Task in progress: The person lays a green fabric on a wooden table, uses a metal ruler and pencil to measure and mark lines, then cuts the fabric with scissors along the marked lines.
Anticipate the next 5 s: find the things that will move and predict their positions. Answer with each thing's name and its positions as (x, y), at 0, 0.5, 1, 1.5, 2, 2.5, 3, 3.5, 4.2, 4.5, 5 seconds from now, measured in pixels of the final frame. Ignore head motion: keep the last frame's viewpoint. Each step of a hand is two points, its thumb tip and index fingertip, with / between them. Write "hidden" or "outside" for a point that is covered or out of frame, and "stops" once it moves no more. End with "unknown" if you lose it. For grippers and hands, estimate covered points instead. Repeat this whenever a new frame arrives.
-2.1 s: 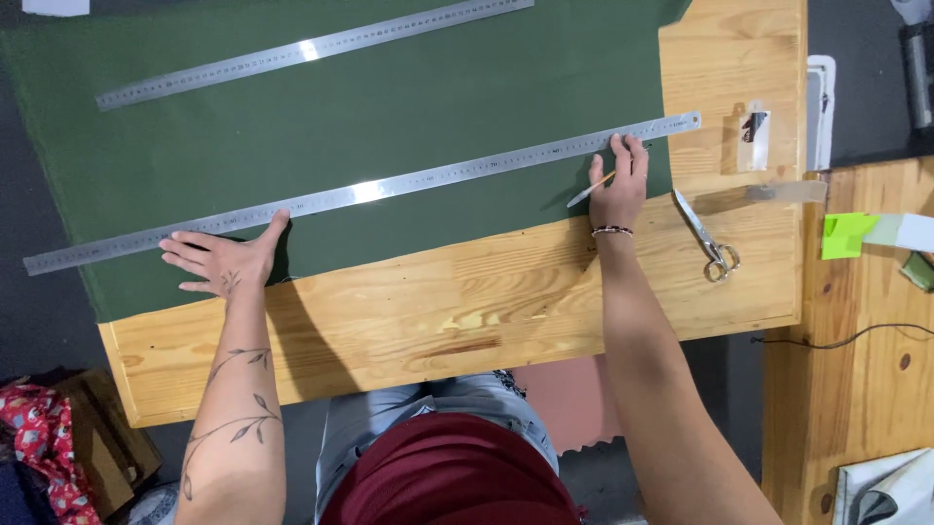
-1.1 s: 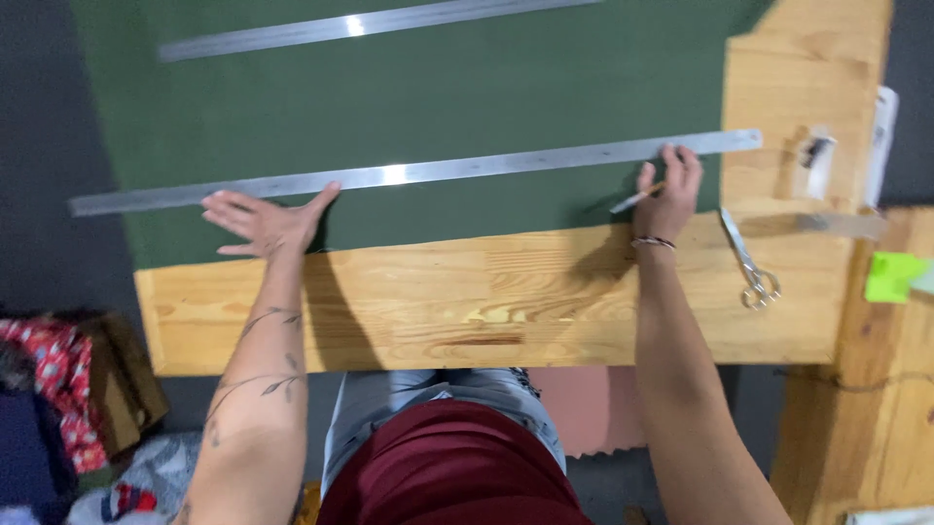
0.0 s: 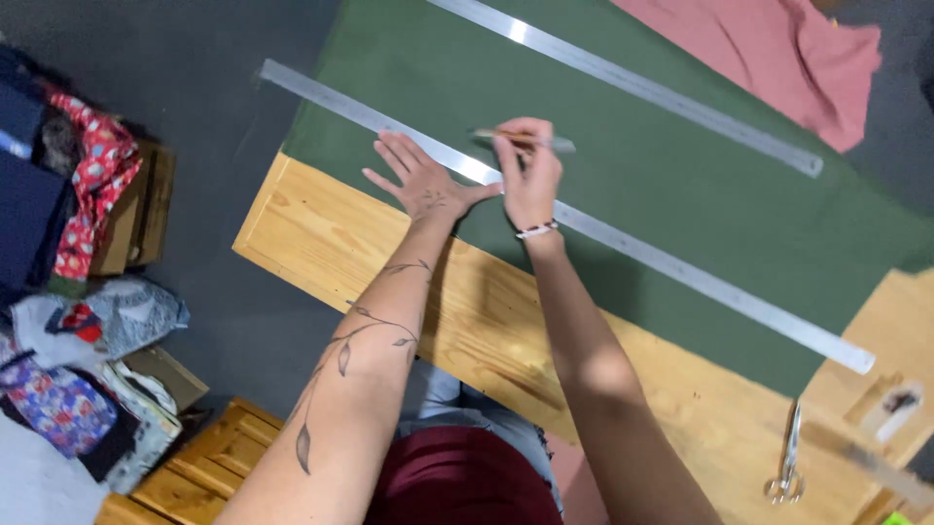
long metal ruler: (562, 213) (541, 201) (534, 199) (545, 196) (549, 195) (539, 198) (555, 204) (559, 208) (565, 213) (574, 216) (573, 217)
orange pen with clear cap: (522, 139) (451, 117) (432, 108) (359, 70) (367, 82) (552, 175) (606, 222) (595, 217) (644, 183) (601, 184) (598, 187)
left hand: (494, 190)/(400, 136) (442, 176)/(400, 132) (415, 157)/(393, 128) (433, 148)/(402, 123) (451, 153)/(401, 121) (503, 187)/(404, 131) (505, 187)/(406, 130) (529, 204)/(484, 145) (590, 306)/(606, 250) (595, 294)/(614, 242) (590, 306)/(608, 243)
right hand: (506, 139)/(513, 133) (439, 120)/(444, 116) (419, 110)/(423, 108) (348, 76)/(350, 71) (361, 85)/(363, 81) (537, 181)/(544, 177) (603, 241)/(610, 232) (597, 240)/(602, 226) (622, 202)/(621, 208) (583, 186)/(593, 178) (582, 189)/(588, 182)

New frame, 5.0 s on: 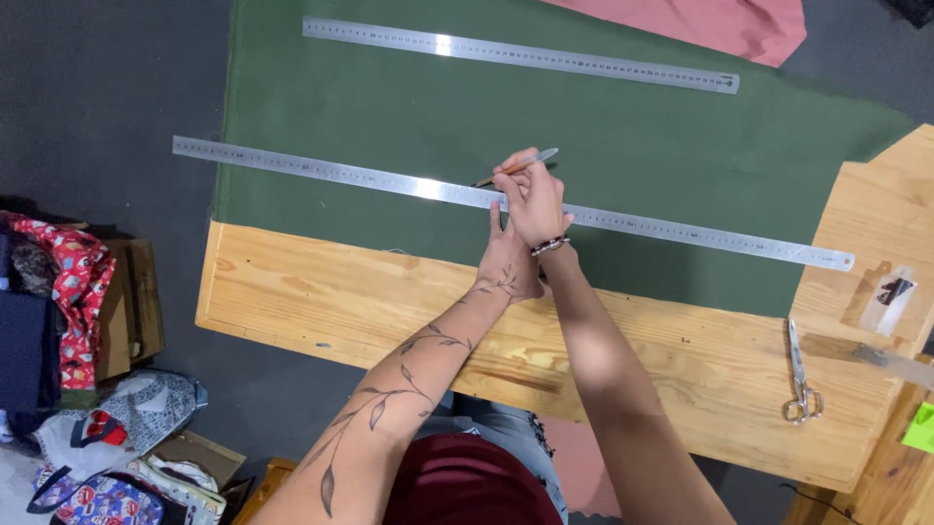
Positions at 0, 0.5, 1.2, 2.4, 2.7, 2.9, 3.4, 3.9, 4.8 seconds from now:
orange pen with clear cap: (517, 166) (621, 187) (767, 235) (764, 249) (775, 244) (792, 223) (681, 195) (739, 226) (909, 299)
left hand: (547, 283)/(547, 216) (551, 282)/(569, 217) (548, 280)/(571, 217) (676, 297)/(699, 245) (684, 308)/(708, 242) (673, 296)/(707, 242) (667, 275)/(674, 247) (670, 295)/(683, 253) (677, 296)/(702, 243)
right hand: (501, 172)/(505, 164) (600, 191)/(604, 191) (737, 244)/(734, 253) (748, 261)/(742, 246) (755, 250)/(743, 263) (757, 220)/(754, 229) (660, 201)/(672, 196) (719, 221)/(719, 222) (896, 277)/(896, 277)

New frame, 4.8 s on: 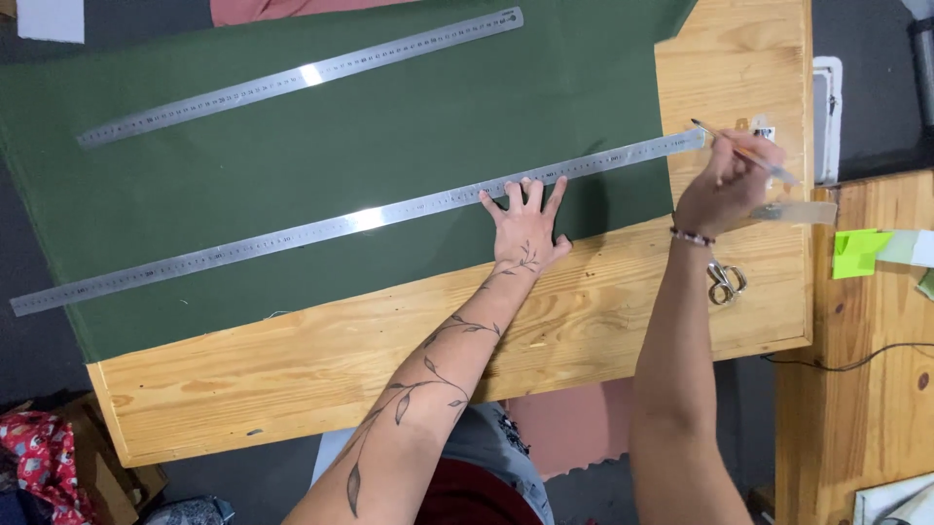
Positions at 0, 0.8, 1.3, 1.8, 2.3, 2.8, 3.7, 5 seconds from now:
long metal ruler: (368, 219) (345, 230) (330, 189) (326, 147) (318, 150) (328, 143) (333, 137) (333, 135)
orange pen with clear cap: (743, 152) (587, 217) (570, 139) (590, 101) (610, 94) stops
left hand: (564, 234)/(560, 175) (378, 269)/(372, 242) (345, 235)/(333, 203) (305, 190)/(279, 157) (227, 196)/(179, 174) (219, 209)/(161, 190) (200, 196)/(141, 179) (199, 197)/(140, 180)
right hand: (725, 135)/(723, 136) (577, 217)/(586, 197) (563, 144)/(570, 118) (585, 106)/(593, 72) (607, 95)/(621, 67) (607, 90)/(606, 68) (618, 96)/(614, 84) (613, 97)/(609, 77)

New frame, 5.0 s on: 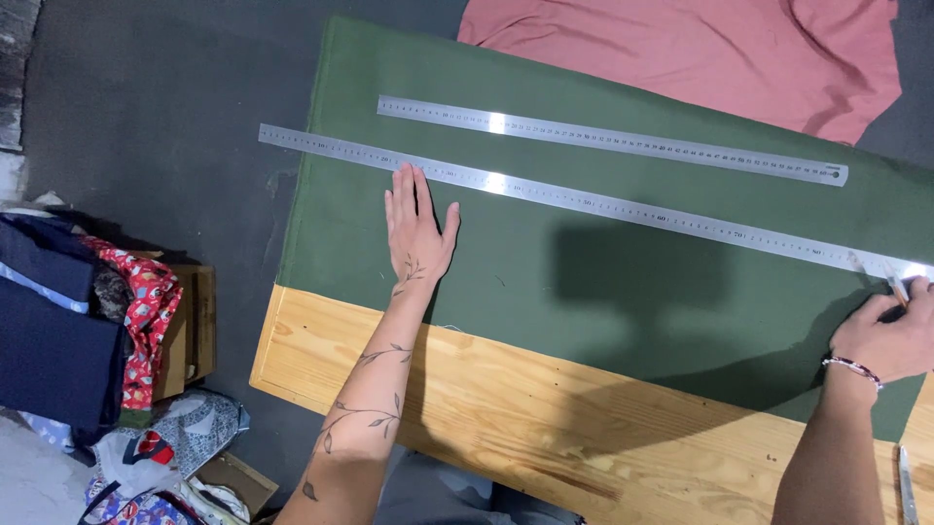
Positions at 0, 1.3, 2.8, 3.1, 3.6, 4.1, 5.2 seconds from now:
long metal ruler: (591, 203) (590, 201) (599, 204) (594, 206) (555, 202) (540, 203) (578, 199)
orange pen with clear cap: (900, 293) (908, 303) (895, 288) (700, 195) (426, 136) (383, 129) (373, 127)
left hand: (452, 203)/(416, 168) (458, 204)/(427, 167) (499, 182)/(422, 178) (499, 184)/(411, 171) (420, 172)/(410, 167) (428, 173)/(402, 160) (501, 190)/(413, 161)
right hand: (900, 303)/(906, 281) (901, 296)/(926, 279) (897, 296)/(896, 287) (676, 177)/(666, 166) (415, 134)/(427, 131) (370, 132)/(377, 129) (369, 129)/(373, 129)

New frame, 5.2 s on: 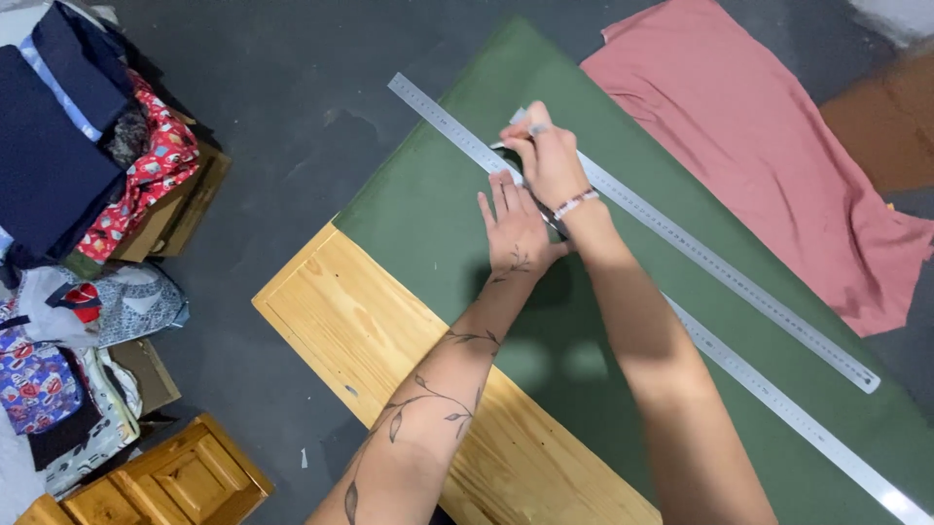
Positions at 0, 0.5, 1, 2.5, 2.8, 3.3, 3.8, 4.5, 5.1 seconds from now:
long metal ruler: (649, 290) (655, 293) (660, 297) (660, 298) (672, 304) (659, 296) (681, 314) stops
orange pen with clear cap: (517, 137) (652, 258) (730, 312) (748, 413) (782, 441) outside outside stops
left hand: (580, 245)/(518, 179) (585, 245)/(525, 188) (593, 246)/(531, 195) (712, 412)/(746, 382) (706, 422)/(756, 385) (711, 422)/(761, 385) (641, 320)/(653, 289) (613, 302)/(621, 264) (613, 303)/(622, 266)
right hand: (513, 137)/(515, 139) (634, 255)/(648, 258) (708, 307)/(719, 315) (737, 410)/(754, 379) (775, 431)/(794, 409) (881, 505)/(917, 506) (893, 518)/(914, 505) stops

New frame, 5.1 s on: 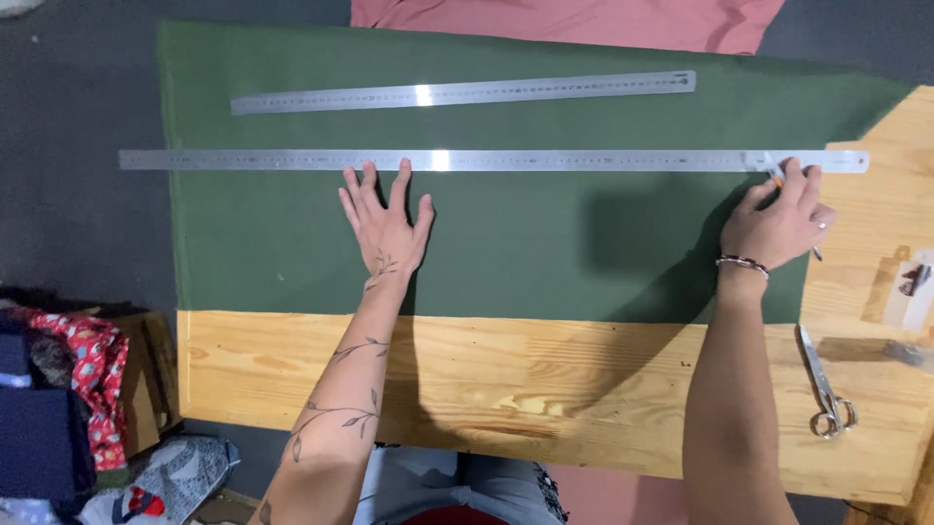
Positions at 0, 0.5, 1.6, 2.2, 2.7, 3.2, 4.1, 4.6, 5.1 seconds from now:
long metal ruler: (493, 160) (470, 159) stops
orange pen with clear cap: (788, 198) (781, 194) (789, 188) (791, 186) (792, 184) (478, 112) (404, 120) (605, 120) (684, 128)
left hand: (423, 196)/(404, 161) (421, 193)/(404, 161) (431, 186)/(401, 164) (523, 214)/(504, 176) (549, 241)/(534, 168) (537, 243)/(516, 188) (531, 232)/(525, 171) (536, 244)/(532, 170) (533, 238)/(532, 169)
right hand: (777, 183)/(788, 160) (766, 179)/(789, 158) (711, 160)/(780, 165) (711, 159)/(779, 168) (712, 159)/(782, 168) (466, 108)/(457, 114) (405, 118)/(404, 120) (598, 122)/(595, 124) (681, 125)/(687, 123)

